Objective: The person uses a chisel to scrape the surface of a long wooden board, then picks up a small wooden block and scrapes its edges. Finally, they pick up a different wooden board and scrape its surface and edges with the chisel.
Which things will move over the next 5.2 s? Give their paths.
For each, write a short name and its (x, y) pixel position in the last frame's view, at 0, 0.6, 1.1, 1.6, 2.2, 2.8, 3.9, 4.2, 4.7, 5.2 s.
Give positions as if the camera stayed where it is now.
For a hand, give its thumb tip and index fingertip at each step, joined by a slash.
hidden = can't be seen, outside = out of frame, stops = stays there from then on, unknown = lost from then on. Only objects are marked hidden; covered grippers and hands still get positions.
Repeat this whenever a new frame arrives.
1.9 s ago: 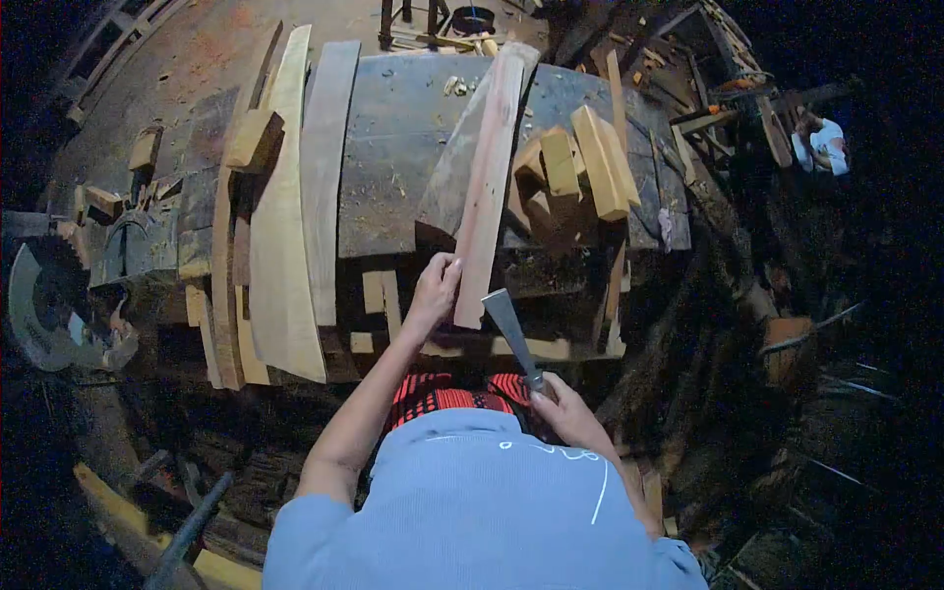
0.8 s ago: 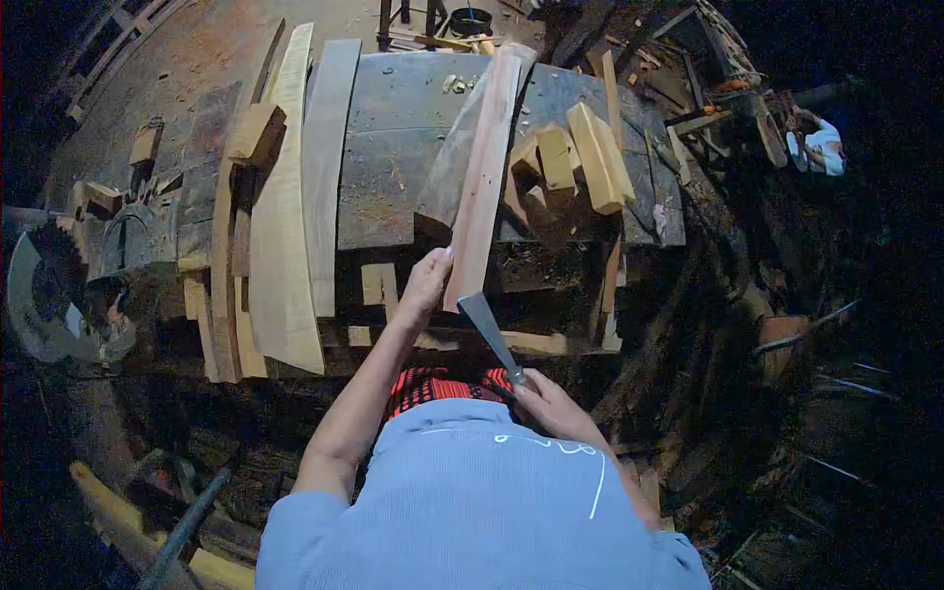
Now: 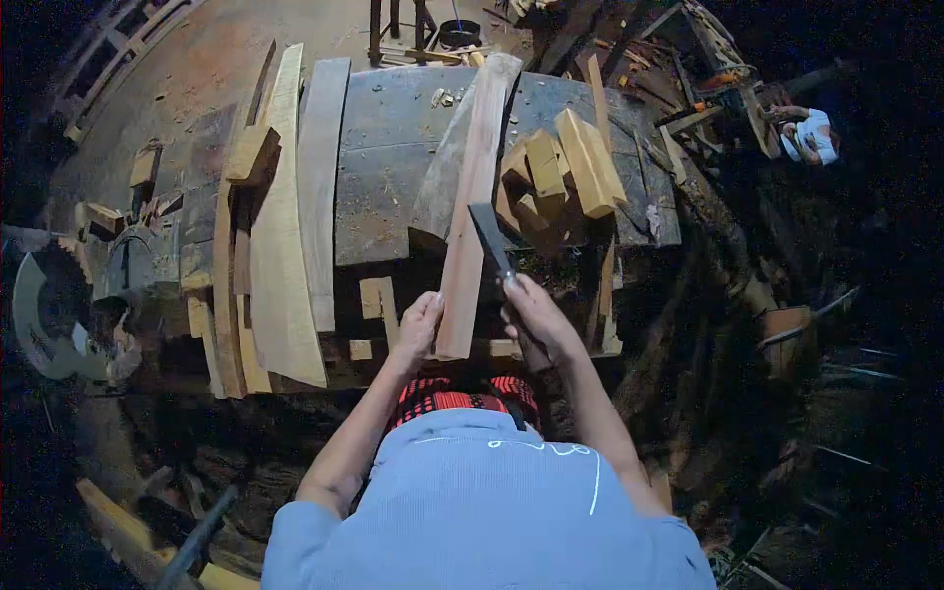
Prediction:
wide steel chisel: (500, 261) (500, 193) (497, 153) (503, 164) (490, 358) (477, 348) (501, 240) (494, 254) (502, 194) (507, 167)
long reddish wooden board: (472, 209) (453, 212) (443, 198) (436, 203) (461, 198) (468, 218) (476, 251) (475, 243) (462, 236) (442, 236)
left hand: (440, 296)/(449, 306) (404, 308)/(409, 325) (391, 308)/(399, 322) (394, 310)/(430, 321) (428, 249)/(471, 256) (434, 260)/(471, 272) (418, 303)/(451, 313) (450, 319)/(444, 300) (421, 342)/(417, 323) (374, 386)/(368, 360)
right hand: (507, 285)/(502, 291) (500, 205)/(498, 218) (493, 157)/(491, 172) (506, 172)/(499, 185) (516, 407)/(509, 389) (496, 389)/(488, 383) (509, 252)/(496, 258) (502, 269)/(490, 276) (504, 203)/(493, 213) (510, 171)/(497, 182)

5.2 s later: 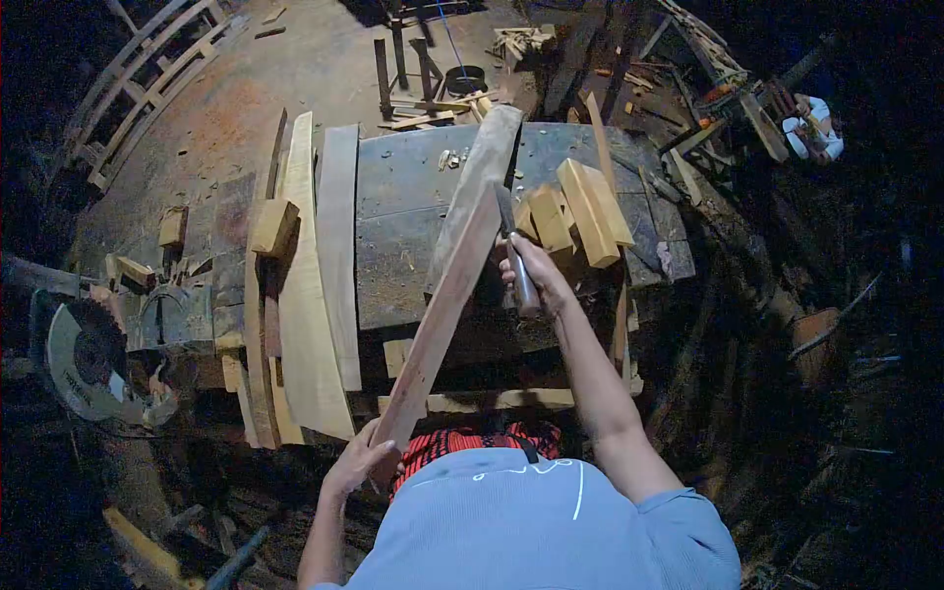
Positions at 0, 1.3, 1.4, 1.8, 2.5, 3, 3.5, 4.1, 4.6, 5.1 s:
wide steel chisel: (510, 230) (537, 368) (538, 371) (537, 377) (552, 369) (531, 361) (483, 374) (492, 336) (486, 367) (505, 361)
long reddish wooden board: (444, 314) (497, 222) stops
small angled wooden block: (273, 227) (273, 227) (271, 224) (276, 222) (457, 271) (472, 270) (459, 290) (481, 333) (448, 299) (448, 309)
left hand: (396, 442)/(391, 418) (308, 216)/(256, 201) (291, 232)/(244, 214) (286, 240)/(257, 226) (454, 291)/(412, 257) (476, 293)/(442, 263) (453, 322)/(422, 276) (465, 367)/(451, 316) (443, 335)/(412, 290) (445, 343)/(413, 300)
right hand: (512, 234)/(502, 245) (543, 405)/(537, 400) (544, 406)/(539, 401) (543, 416)/(538, 409) (550, 410)/(549, 402) (538, 405)/(536, 394) (508, 425)/(505, 402) (509, 377)/(499, 372) (511, 418)/(507, 406) (524, 407)/(517, 407)

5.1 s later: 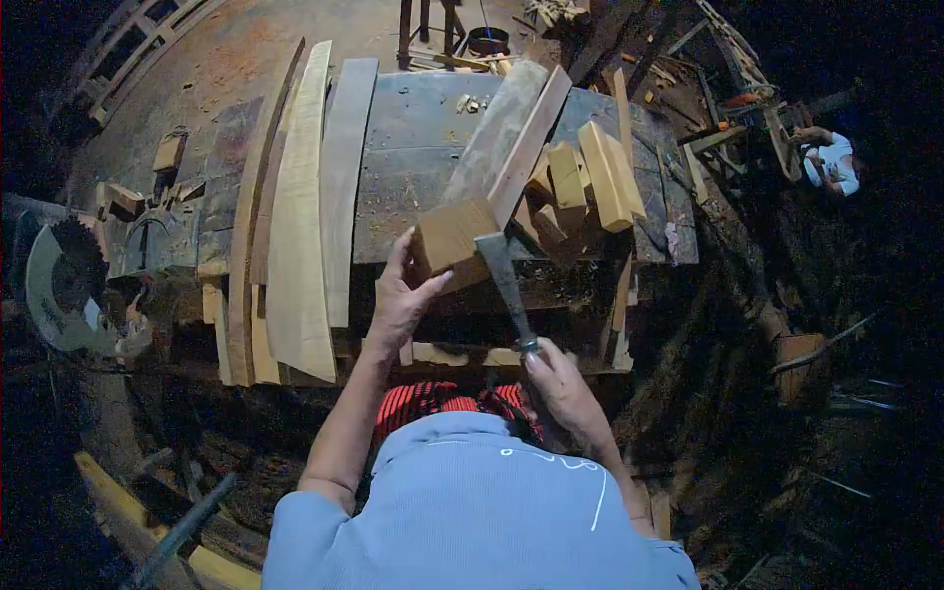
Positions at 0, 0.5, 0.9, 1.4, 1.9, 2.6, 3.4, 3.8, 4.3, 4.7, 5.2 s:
wide steel chisel: (513, 305) (540, 281) (517, 310) (547, 288) (543, 290) (526, 285) (490, 321) (508, 295) (511, 312) (508, 318) (534, 289)
small angled wooden block: (457, 243) (492, 295) (463, 245) (457, 256) (466, 267) (472, 304) (438, 248) (445, 274) (443, 266) (450, 259) (467, 279)
left hand: (451, 277)/(420, 229) (477, 331)/(471, 267) (454, 280)/(426, 231) (438, 276)/(427, 247) (422, 265)/(462, 253) (437, 289)/(465, 281) (400, 236)/(430, 226) (412, 254)/(442, 246) (412, 251)/(438, 245) (418, 253)/(435, 248) (451, 280)/(455, 259)
right hand: (529, 357)/(520, 357) (552, 326)/(534, 325) (532, 365)/(523, 362) (554, 333)/(539, 331) (543, 344)/(539, 337) (529, 334)/(527, 322) (509, 382)/(510, 364) (519, 349)/(522, 333) (525, 373)/(524, 357) (524, 374)/(523, 361) (541, 342)/(539, 331)

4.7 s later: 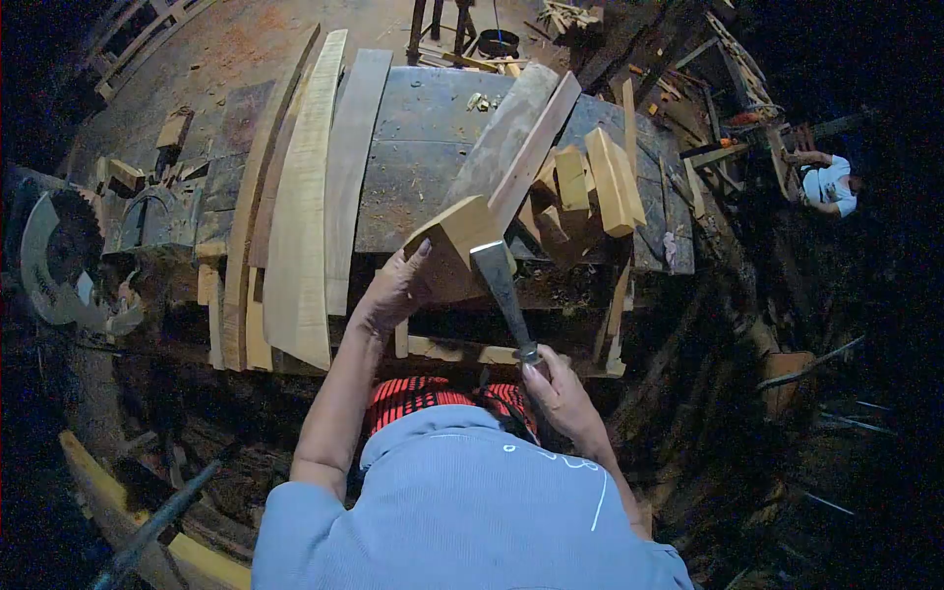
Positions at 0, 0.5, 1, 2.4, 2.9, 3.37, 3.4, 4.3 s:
wide steel chisel: (512, 313) (539, 285) (509, 310) (516, 229) (511, 231) (492, 252) (493, 251) (484, 324)
small angled wooden block: (457, 251) (473, 271) (470, 216) (470, 221) (464, 217) (448, 230) (449, 228) (458, 226)
left hand: (426, 243)/(442, 239) (459, 271)/(461, 251) (453, 252)/(451, 206) (442, 263)/(454, 214) (439, 261)/(446, 210) (463, 251)/(434, 207) (464, 251)/(433, 207) (447, 264)/(436, 219)
right hand: (526, 369)/(524, 356) (543, 338)/(541, 327) (527, 371)/(525, 356) (522, 263)/(512, 270) (520, 262)/(512, 267) (500, 288)/(493, 286) (499, 289)/(493, 287) (508, 376)/(495, 361)

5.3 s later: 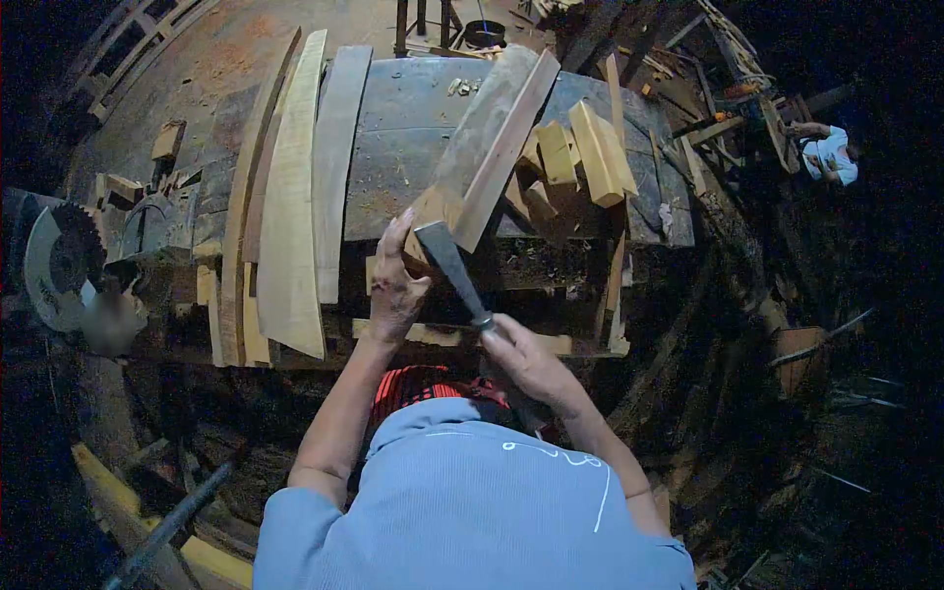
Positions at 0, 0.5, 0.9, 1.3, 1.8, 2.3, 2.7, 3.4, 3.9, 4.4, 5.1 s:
wide steel chisel: (466, 291) (463, 260) (524, 225) (506, 207) (532, 266) (557, 222) (549, 281) (562, 206) (580, 189) (595, 259) (575, 283)
small angled wooden block: (426, 226) (395, 229) (436, 216) (445, 266) (433, 196) (480, 225) (458, 196) (500, 233) (496, 219) (388, 187) (481, 173)
left hand: (428, 264)/(410, 216) (408, 266)/(373, 220) (402, 239)/(429, 222) (447, 279)/(434, 249) (452, 229)/(413, 198) (491, 252)/(466, 218) (474, 236)/(448, 202) (505, 269)/(497, 232) (519, 255)/(481, 214) (412, 207)/(450, 188) (432, 210)/(479, 194)
right hand: (488, 330)/(482, 324) (485, 306)/(481, 298) (515, 276)/(508, 270) (518, 260)/(507, 241) (571, 316)/(553, 309) (582, 260)/(564, 266) (582, 323)/(563, 316) (582, 245)/(559, 247) (598, 222)/(575, 225) (618, 314)/(603, 293) (618, 342)/(594, 325)

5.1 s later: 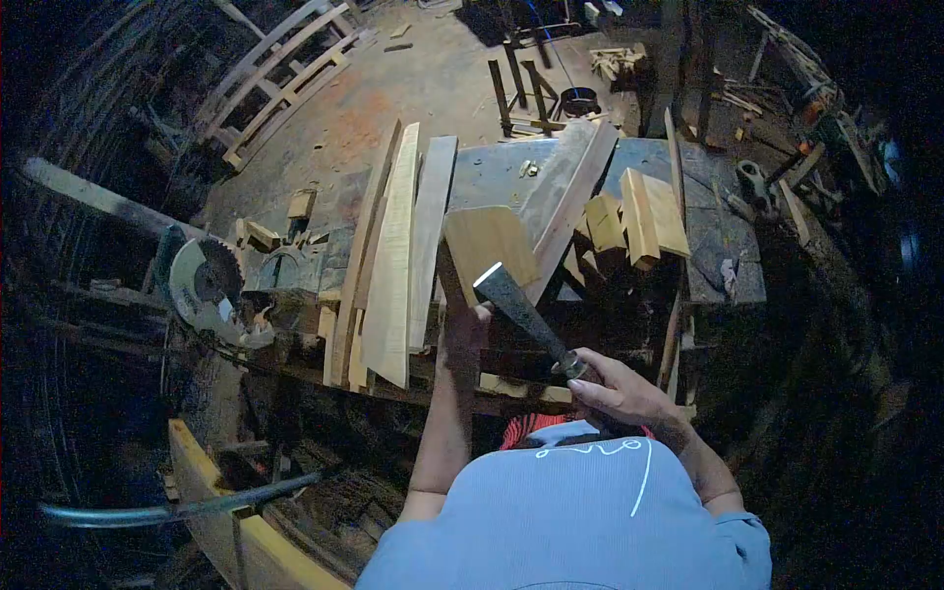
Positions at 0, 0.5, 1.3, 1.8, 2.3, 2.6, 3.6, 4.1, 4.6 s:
wide steel chisel: (541, 333) (553, 333) (571, 286) (574, 287) (608, 307) (667, 311) (657, 309) (601, 337) (581, 372)
small angled wooden block: (488, 252) (516, 251) (508, 270) (524, 295) (540, 270) (558, 217) (574, 213) stops
pale yellow tapered board: (391, 260) (391, 260) (391, 260) (391, 260) (391, 260) (391, 260) (391, 260) (405, 254) (412, 269)
left hand: (441, 280)/(479, 268) (462, 269)/(508, 243) (468, 273)/(507, 253) (480, 288)/(507, 273) (502, 258)/(532, 251) (548, 197)/(559, 199) (410, 293)/(381, 291) (366, 288)/(356, 295) (381, 289)/(361, 292)
right hand: (573, 384)/(566, 371) (577, 375)/(572, 369) (587, 321)/(583, 316) (585, 322)/(583, 319) (616, 347)/(614, 341) (667, 351)/(660, 347) (659, 359)/(663, 345) (614, 384)/(620, 370) (584, 416)/(595, 403)

